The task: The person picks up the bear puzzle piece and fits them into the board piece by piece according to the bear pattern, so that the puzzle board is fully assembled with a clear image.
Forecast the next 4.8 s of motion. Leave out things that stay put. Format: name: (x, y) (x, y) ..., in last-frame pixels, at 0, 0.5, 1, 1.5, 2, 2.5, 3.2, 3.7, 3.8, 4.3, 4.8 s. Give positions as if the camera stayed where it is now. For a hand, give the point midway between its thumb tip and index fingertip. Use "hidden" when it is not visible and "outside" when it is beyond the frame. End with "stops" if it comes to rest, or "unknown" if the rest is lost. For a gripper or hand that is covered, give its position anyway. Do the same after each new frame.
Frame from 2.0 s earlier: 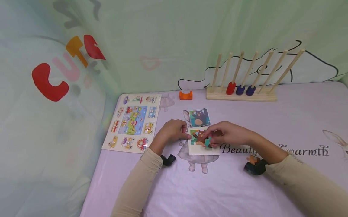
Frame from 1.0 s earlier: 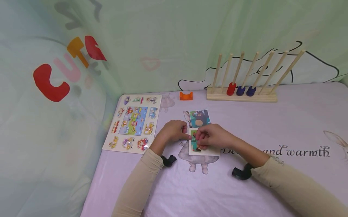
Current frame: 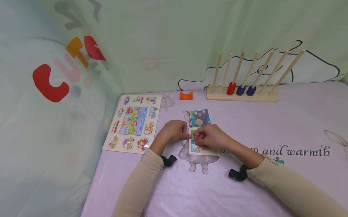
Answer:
right hand: (204, 143) (206, 142) (207, 143) (207, 144) (206, 144) (211, 144) (245, 150) (258, 158) stops

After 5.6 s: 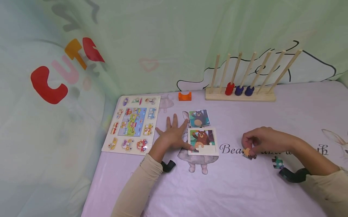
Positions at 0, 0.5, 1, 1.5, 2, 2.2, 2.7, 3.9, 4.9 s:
orange and brown jigsaw piece: (249, 153) (243, 150) (226, 146) (213, 148) (204, 148) stops
right hand: (255, 151) (249, 148) (232, 145) (221, 146) (214, 146) stops

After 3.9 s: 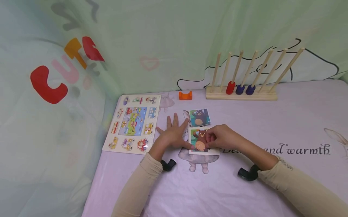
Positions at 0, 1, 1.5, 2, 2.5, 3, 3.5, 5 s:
right hand: (215, 145) (215, 145) (215, 145) (215, 145) (216, 146) (216, 146) (227, 145) (280, 156)

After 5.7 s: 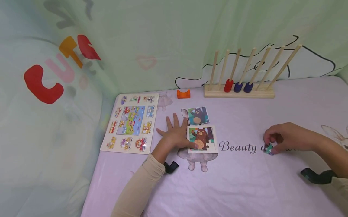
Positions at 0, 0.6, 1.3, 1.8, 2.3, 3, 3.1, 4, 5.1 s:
teal and purple jigsaw piece: (269, 149) (269, 148) (267, 145) (253, 140) (234, 141) (214, 143) (213, 143) (211, 144) (210, 145)
right hand: (275, 149) (275, 147) (274, 145) (258, 138) (240, 140) (224, 140) (223, 140) (219, 142) (222, 144)

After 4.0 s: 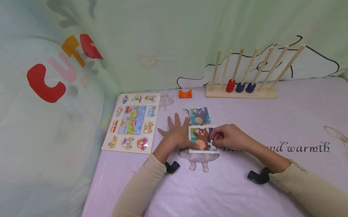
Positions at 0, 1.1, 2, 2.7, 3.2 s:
left hand: (201, 131) (215, 142) stops

